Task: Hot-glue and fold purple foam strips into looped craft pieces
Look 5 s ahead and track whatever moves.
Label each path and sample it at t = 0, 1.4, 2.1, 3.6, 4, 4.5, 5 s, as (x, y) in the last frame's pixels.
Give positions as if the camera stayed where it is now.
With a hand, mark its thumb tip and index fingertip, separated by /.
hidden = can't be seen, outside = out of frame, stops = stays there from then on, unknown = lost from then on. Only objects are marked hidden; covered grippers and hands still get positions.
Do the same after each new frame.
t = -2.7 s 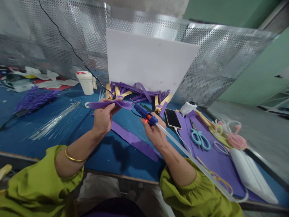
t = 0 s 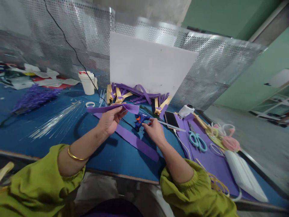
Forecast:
folded purple foam strip: (114, 108) (125, 117) (135, 118) (138, 119) (141, 119) stops
left hand: (123, 107)/(119, 105) (141, 126)/(134, 129) (141, 124)/(140, 124) (144, 122)/(142, 122) (142, 121)/(140, 126) stops

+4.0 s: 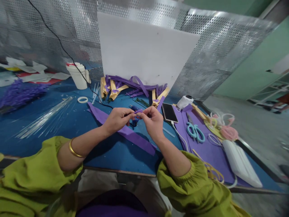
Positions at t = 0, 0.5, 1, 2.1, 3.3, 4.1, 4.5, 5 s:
left hand: (137, 115)/(135, 120) (137, 114)/(136, 117) (137, 115)/(137, 119) (137, 116)/(135, 119) (136, 116)/(135, 120) (133, 112)/(132, 116) stops
right hand: (138, 112)/(143, 115) (140, 111)/(142, 114) (140, 110)/(143, 109) (139, 112)/(138, 113) (137, 113)/(137, 117) (146, 109)/(146, 111) (149, 109)/(147, 108) (148, 108)/(148, 111)

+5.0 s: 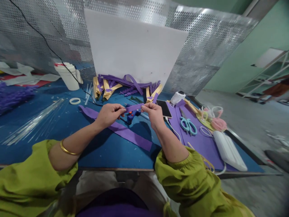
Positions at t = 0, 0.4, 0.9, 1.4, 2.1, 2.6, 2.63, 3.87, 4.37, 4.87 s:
folded purple foam strip: (132, 108) (133, 111) (129, 112) (129, 113) (129, 113) (130, 112) (130, 112) (127, 79) (123, 80) (127, 77)
left hand: (127, 110)/(125, 114) (128, 111)/(127, 116) (128, 113)/(128, 115) (129, 113)/(128, 117) (128, 113)/(128, 115) (128, 113)/(128, 114) (127, 112)/(127, 114) (108, 74)/(106, 75) (107, 74)/(107, 69) (115, 76)/(114, 72)
right hand: (141, 105)/(142, 108) (141, 105)/(139, 108) (132, 110)/(132, 112) (133, 110)/(132, 113) (132, 111)/(131, 113) (132, 112)/(132, 115) (133, 111)/(134, 114) (145, 89)/(147, 90) (141, 79)/(144, 77) (133, 89)/(134, 88)

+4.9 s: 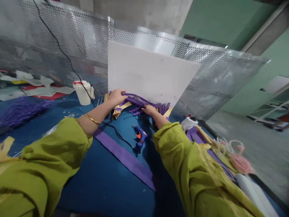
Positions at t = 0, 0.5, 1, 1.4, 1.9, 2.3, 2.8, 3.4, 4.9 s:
curled purple foam strip: (142, 105) (150, 89) (151, 113) (147, 126) (135, 132) (140, 133) (142, 136) (145, 137) (143, 140)
left hand: (126, 97)/(126, 92) (148, 95)/(147, 97) (144, 110)/(143, 112) (140, 123)/(141, 118) (141, 123)/(141, 116) (137, 117)/(146, 125) (142, 126)/(138, 126) (140, 126)/(139, 128) (144, 132)/(148, 137)
right hand: (141, 109)/(142, 108) (161, 97)/(159, 96) (162, 125)/(158, 113) (150, 142)/(141, 141) (139, 133)/(143, 131) (142, 129)/(149, 132) (143, 133)/(149, 135) (148, 128)/(150, 130) (149, 134)/(145, 138)

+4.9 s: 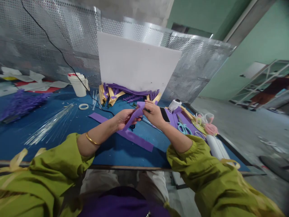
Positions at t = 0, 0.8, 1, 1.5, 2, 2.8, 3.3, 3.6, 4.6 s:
blue hot glue gun: (133, 125) (133, 125) (133, 125) (133, 125) (133, 125) (133, 125) (133, 125) (133, 125) (134, 118)
flat wide purple foam strip: (121, 132) (121, 132) (121, 132) (121, 132) (121, 132) (121, 132) (125, 132) (124, 132) (122, 122)
curled purple foam strip: (137, 112) (139, 112) (140, 112) (138, 111) (144, 111) (131, 84) (131, 88) stops
left hand: (138, 109)/(141, 113) (139, 109)/(142, 112) (144, 111)/(139, 105) (140, 112)/(140, 111) (141, 113)/(139, 116) (130, 84)/(128, 78) (125, 135)/(126, 131) (128, 128)/(125, 125) (127, 99)/(126, 100)
right hand: (142, 109)/(138, 113) (148, 106)/(144, 107) (148, 107)/(144, 108) (143, 106)/(144, 108) (151, 109)/(151, 110) (158, 135)/(158, 133) (143, 148)/(146, 140) (146, 142)/(147, 142) (138, 114)/(138, 117)

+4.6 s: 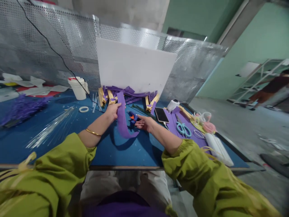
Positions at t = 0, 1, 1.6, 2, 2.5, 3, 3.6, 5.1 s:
blue hot glue gun: (134, 119) (140, 107) (146, 105) (151, 104) (143, 106) (141, 109) stops
flat wide purple foam strip: (122, 122) (122, 118) (124, 121) (128, 123) (133, 129) (130, 129) stops
left hand: (126, 100)/(125, 102) (124, 101)/(123, 102) (129, 104)/(125, 106) (133, 110)/(130, 111) (134, 109)/(132, 109) (129, 104)/(129, 105) stops
right hand: (137, 114)/(138, 118) (142, 107)/(140, 110) (139, 106)/(139, 109) (141, 106)/(143, 105) (135, 112)/(137, 111) (134, 112)/(136, 114) (133, 113)/(134, 113) (133, 114)/(137, 118)

